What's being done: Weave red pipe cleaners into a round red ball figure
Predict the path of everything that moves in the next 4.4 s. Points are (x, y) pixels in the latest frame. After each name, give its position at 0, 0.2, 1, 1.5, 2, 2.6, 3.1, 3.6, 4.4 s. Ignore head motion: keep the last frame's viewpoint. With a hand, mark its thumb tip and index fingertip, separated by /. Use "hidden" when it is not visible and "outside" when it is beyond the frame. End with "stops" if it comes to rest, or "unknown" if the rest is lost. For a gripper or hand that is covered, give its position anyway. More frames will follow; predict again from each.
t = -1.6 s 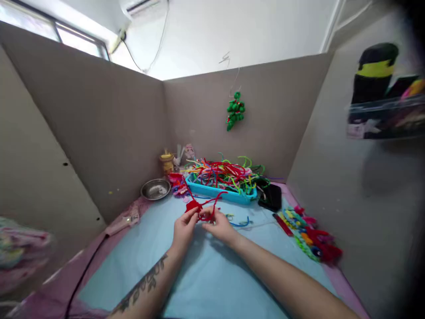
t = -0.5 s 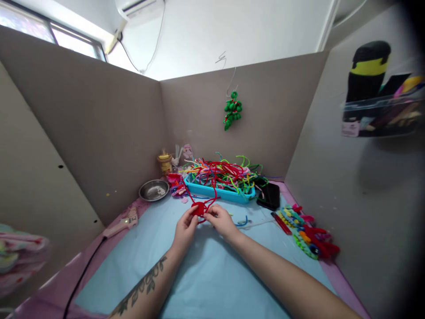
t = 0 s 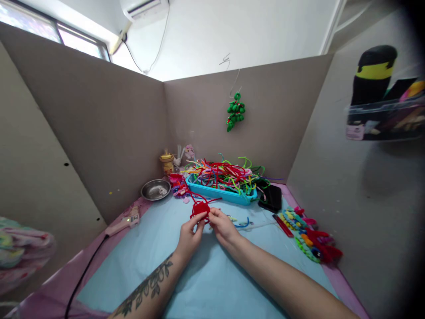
red woven pipe cleaner ball: (201, 210) (200, 209) (200, 210) (201, 208) (200, 204) (217, 202) (212, 212) (214, 214) (211, 217)
left hand: (204, 222)/(207, 214) (200, 218)/(200, 207) (198, 217)/(200, 207) (199, 215)/(199, 204) (198, 219)/(200, 206) (205, 196)/(209, 196) (209, 205)/(212, 206) (207, 203)/(210, 205) (206, 209)/(207, 206)
right hand: (207, 212)/(209, 217) (209, 209)/(209, 211) (208, 211)/(210, 215) (208, 211)/(208, 215) (203, 213)/(205, 215) (225, 201)/(225, 204) (226, 205)/(221, 205) (222, 208)/(223, 213) (220, 212)/(222, 215)

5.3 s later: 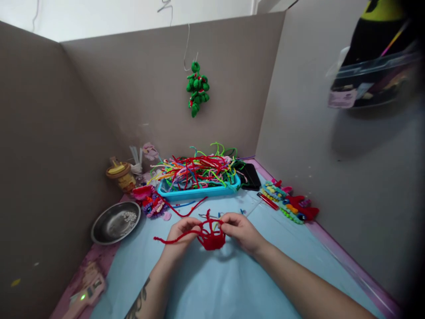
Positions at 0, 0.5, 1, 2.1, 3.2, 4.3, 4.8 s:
red woven pipe cleaner ball: (211, 237) (214, 236) (213, 231) (199, 213) (188, 206) (178, 210) (182, 213)
left hand: (201, 228)/(200, 224) (205, 229)/(204, 235) (199, 222)/(202, 224) (189, 213)/(193, 209) (183, 214)/(181, 215) (179, 214)/(167, 204) (188, 218)/(180, 207)
right hand: (220, 226)/(221, 228) (220, 224)/(222, 228) (220, 215)/(214, 215) (209, 206)/(206, 204) (191, 208)/(193, 202) (192, 208)/(193, 208) (190, 213)/(191, 215)

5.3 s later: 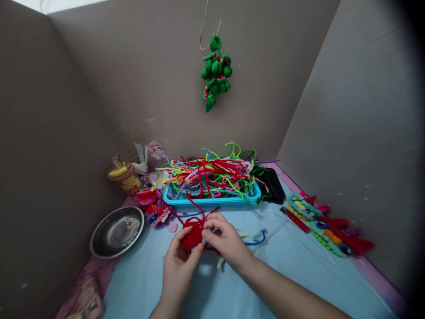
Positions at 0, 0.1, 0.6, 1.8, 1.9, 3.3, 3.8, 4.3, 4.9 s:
red woven pipe cleaner ball: (193, 235) (193, 234) (201, 222) (196, 227) stops
left hand: (201, 242)/(191, 228) (201, 244)/(192, 229) (197, 245)/(191, 230) (197, 239)/(193, 230) (197, 240)/(193, 231) (190, 245)/(187, 237) (194, 240)/(191, 233) (196, 243)/(194, 236) (198, 250)/(200, 241)
right hand: (203, 232)/(203, 232) (203, 231)/(203, 235) (210, 219)/(212, 229) (200, 235)/(200, 231) (200, 235)/(200, 231) (227, 210)/(215, 208) (214, 217)/(219, 216) (210, 223)/(216, 226) (211, 229)/(216, 232)

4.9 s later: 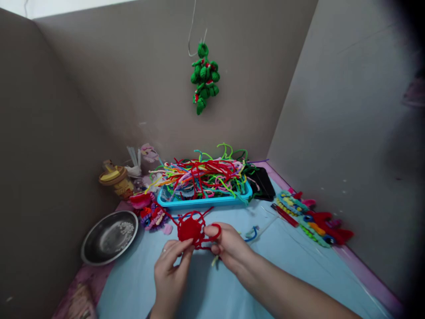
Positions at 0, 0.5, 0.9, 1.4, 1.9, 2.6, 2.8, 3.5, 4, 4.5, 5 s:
red woven pipe cleaner ball: (191, 230) (186, 228) (188, 229) (187, 229) (182, 225) (182, 224) (180, 224) (187, 226) (193, 229) stops
left hand: (191, 250)/(194, 241) (188, 244)/(186, 236) (190, 248)/(192, 238) (191, 247)/(191, 238) (183, 239)/(179, 233) (183, 239)/(178, 233) (180, 236)/(175, 231) (187, 240)/(184, 233) (195, 244)/(190, 236) (194, 243)/(190, 236) (196, 245)/(193, 239)
right hand: (204, 229)/(209, 231) (199, 240)/(201, 232) (197, 248)/(201, 235) (195, 250)/(201, 237) (191, 254)/(194, 241) (190, 258)/(189, 243) (189, 269)/(184, 251) (203, 231)/(199, 229) (204, 230)/(202, 232) (199, 235)/(197, 235) (202, 235)/(203, 241)

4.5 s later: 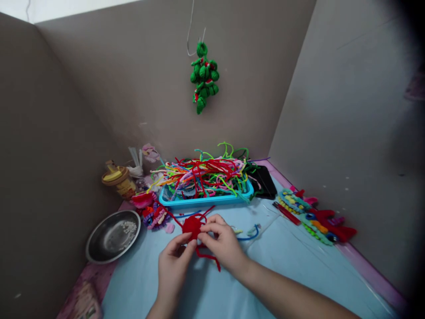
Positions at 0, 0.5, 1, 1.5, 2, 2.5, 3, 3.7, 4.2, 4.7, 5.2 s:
left hand: (195, 241)/(191, 235) (198, 244)/(195, 238) (187, 237)/(181, 231) (188, 236)/(183, 231) (194, 239)/(190, 234) (195, 240)/(191, 235) (195, 241)/(191, 235) (196, 241)/(193, 235) (200, 243)/(198, 239) (198, 246)/(193, 230) (196, 245)/(194, 234)
right hand: (200, 234)/(198, 233) (203, 234)/(205, 239) (194, 251)/(185, 247) (200, 241)/(196, 226) (201, 240)/(198, 244) (205, 234)/(206, 240) (201, 235)/(200, 232) (203, 230)/(204, 234) (204, 227)/(206, 224) (205, 226)/(209, 233) (199, 234)/(201, 237)

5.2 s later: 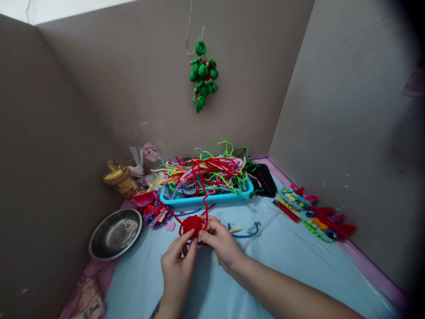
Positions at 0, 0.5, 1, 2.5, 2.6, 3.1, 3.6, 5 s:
left hand: (197, 242)/(194, 231) (195, 242)/(194, 233) (197, 238)/(193, 227) (190, 235)/(186, 228) (192, 236)/(188, 228) stops
right hand: (200, 231)/(201, 234) (201, 230)/(200, 232) (202, 229)/(203, 232) (206, 224)/(210, 221) (205, 225)/(209, 224) (199, 238)/(202, 238) (189, 252)/(189, 229) (198, 242)/(198, 249)

